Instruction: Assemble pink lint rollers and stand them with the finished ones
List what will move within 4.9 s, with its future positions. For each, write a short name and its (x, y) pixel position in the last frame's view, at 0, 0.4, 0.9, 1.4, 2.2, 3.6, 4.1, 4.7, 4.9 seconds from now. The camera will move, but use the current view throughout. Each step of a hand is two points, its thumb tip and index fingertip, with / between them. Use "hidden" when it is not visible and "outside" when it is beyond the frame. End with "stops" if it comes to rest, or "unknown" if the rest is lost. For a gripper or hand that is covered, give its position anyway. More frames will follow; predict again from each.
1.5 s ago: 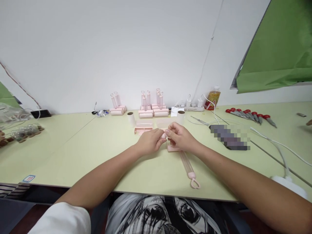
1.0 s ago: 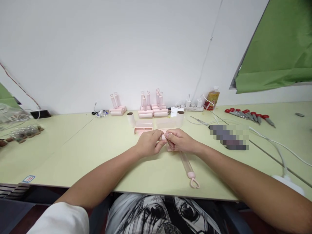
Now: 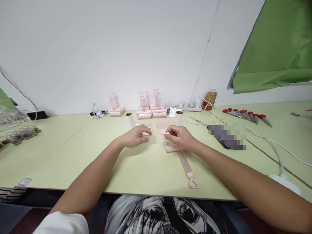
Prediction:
translucent handle with pink loop: (148, 135) (152, 141) (148, 132) (126, 130) (129, 122) stops
translucent handle with pink loop: (186, 166) (186, 166) (186, 166) (186, 166) (186, 166) (186, 166) (186, 166) (187, 168) (173, 162)
pink roller frame: (175, 148) (175, 148) (175, 148) (175, 148) (175, 148) (175, 148) (175, 148) (176, 149) (172, 140)
left hand: (150, 139)/(153, 136) (159, 142)/(156, 127) (149, 131)/(146, 133) (130, 124)/(128, 128) (129, 118)/(128, 119) (124, 112)/(123, 114) (127, 115)/(125, 116) (142, 123)/(143, 124) (155, 134)/(152, 139)
right hand: (165, 136)/(167, 138) (161, 138)/(163, 143) (161, 138)/(157, 135) (161, 141)/(158, 141) (161, 142)/(158, 141) (162, 142)/(157, 142) (163, 140)/(159, 139) (176, 152)/(179, 151) (170, 145)/(177, 144)

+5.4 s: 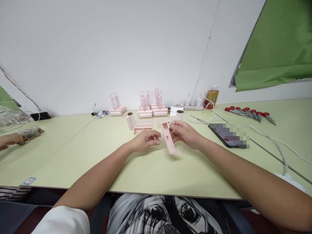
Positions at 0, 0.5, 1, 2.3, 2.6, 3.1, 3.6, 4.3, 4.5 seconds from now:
translucent handle with pink loop: (159, 138) (159, 140) (157, 140) (155, 129) (153, 132) (161, 138) (159, 132) (161, 135) (161, 135)
pink roller frame: (169, 138) (170, 141) (170, 141) (176, 129) (169, 142) (173, 141) (169, 128) (166, 127) (166, 127)
left hand: (160, 143)/(162, 138) (162, 144)/(162, 142) (162, 143)/(165, 142) (155, 135)/(155, 132) (155, 136)/(150, 137) (163, 144)/(158, 145) (158, 136)/(158, 134) (160, 140)/(161, 132) (160, 139)/(162, 133)
right hand: (168, 126)/(170, 129) (166, 139)/(161, 138) (164, 140)/(162, 142) (171, 128)/(176, 132) (167, 142)/(174, 145) (169, 138)/(171, 140) (174, 128)/(172, 126) stops

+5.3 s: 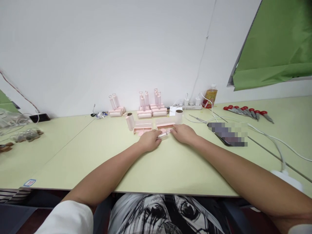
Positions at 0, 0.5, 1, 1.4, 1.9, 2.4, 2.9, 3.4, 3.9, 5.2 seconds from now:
translucent handle with pink loop: (162, 135) (162, 136) (164, 135) (163, 133) (170, 138) (184, 119) (182, 121) stops
left hand: (160, 140)/(162, 136) (161, 141)/(160, 141) (165, 141)/(167, 136) (161, 138)/(157, 140) (171, 146)/(168, 148) (162, 145)/(161, 142) (167, 141)/(162, 142) (165, 139)/(163, 141) (162, 132)/(159, 135) (170, 145)/(167, 149)
right hand: (172, 129)/(174, 131) (172, 129)/(173, 127) (163, 133)/(174, 141) (166, 129)/(167, 135) (169, 136)/(166, 138) (180, 118)/(184, 120) (177, 121)/(181, 124) (177, 124)/(181, 123) (181, 118)/(181, 114) (184, 111)/(183, 111)

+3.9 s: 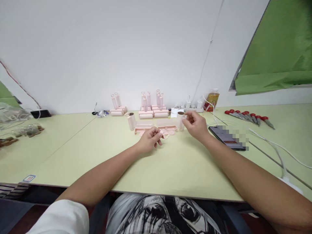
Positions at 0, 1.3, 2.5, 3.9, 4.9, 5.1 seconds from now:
white lint roll: (180, 118) (180, 118) (180, 118) (180, 118) (174, 107) (173, 105)
left hand: (163, 133)/(160, 136) (171, 146)/(167, 150) (165, 150)/(162, 151) stops
right hand: (182, 120)/(183, 116) (185, 113)/(184, 113) (165, 144)/(167, 147) (169, 129)/(167, 125) unknown

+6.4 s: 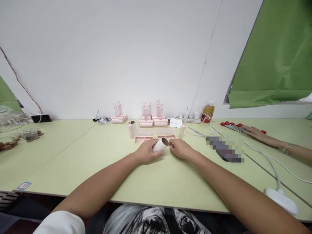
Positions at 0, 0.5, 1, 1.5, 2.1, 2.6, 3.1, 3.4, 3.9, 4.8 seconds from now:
white lint roll: (160, 145) (162, 149) (161, 148) (161, 147) (161, 145) (158, 142) (158, 143) (156, 141) (153, 147) (152, 147)
round pink end cap: (171, 144) (172, 145) (170, 145) (167, 141) (166, 141) (163, 137) (162, 139) (159, 135) (151, 158) (151, 157)
left hand: (164, 153)/(162, 145) (164, 158)/(163, 149) (163, 157)/(163, 149) (163, 156)/(161, 149) (164, 153)/(163, 148) (163, 149)/(159, 145) (162, 149)/(159, 142) (159, 144)/(153, 129) (158, 142)/(155, 136) (157, 141)/(153, 133)
right hand: (172, 149)/(170, 148) (172, 148)/(170, 144) (170, 145)/(172, 145) (166, 140)/(163, 142) (159, 147)/(162, 132) (161, 147)/(167, 127) (158, 152)/(159, 132) (160, 148)/(162, 130) (166, 144)/(161, 140) (164, 148)/(164, 144)

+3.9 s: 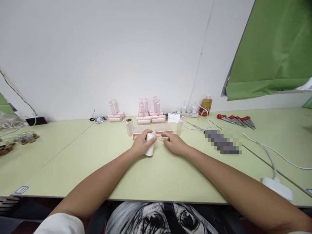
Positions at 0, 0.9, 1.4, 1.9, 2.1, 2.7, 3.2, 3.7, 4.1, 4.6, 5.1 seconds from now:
white lint roll: (150, 144) (149, 143) (155, 143) (156, 147) (155, 143) (155, 139) (154, 137) (152, 137) (153, 136) (151, 136) (150, 132)
round pink end cap: (149, 155) (149, 154) (163, 149) hidden hidden hidden hidden hidden hidden hidden hidden
round pink end cap: (162, 138) (162, 138) (165, 140) (168, 140) (165, 138) (163, 135) (162, 132) (160, 131) (161, 131) (159, 131) (157, 127)
left hand: (156, 138)/(152, 132) (155, 137)/(150, 129) (157, 141)/(154, 135) (156, 154)/(155, 148) (156, 148)/(156, 142) (157, 147)/(157, 137) (156, 144)/(156, 133) (155, 141)/(154, 132) (156, 142)/(155, 130) (154, 140)/(152, 129) (152, 137)/(149, 125)
right hand: (164, 140)/(159, 136) (162, 144)/(162, 140) (165, 145)/(166, 145) (167, 145)/(169, 144) (163, 137)/(167, 140) (162, 136)/(164, 135) (162, 137)/(163, 127) (159, 142)/(160, 125) (158, 145)/(159, 125) (159, 145)/(157, 128) (171, 140)/(171, 138)

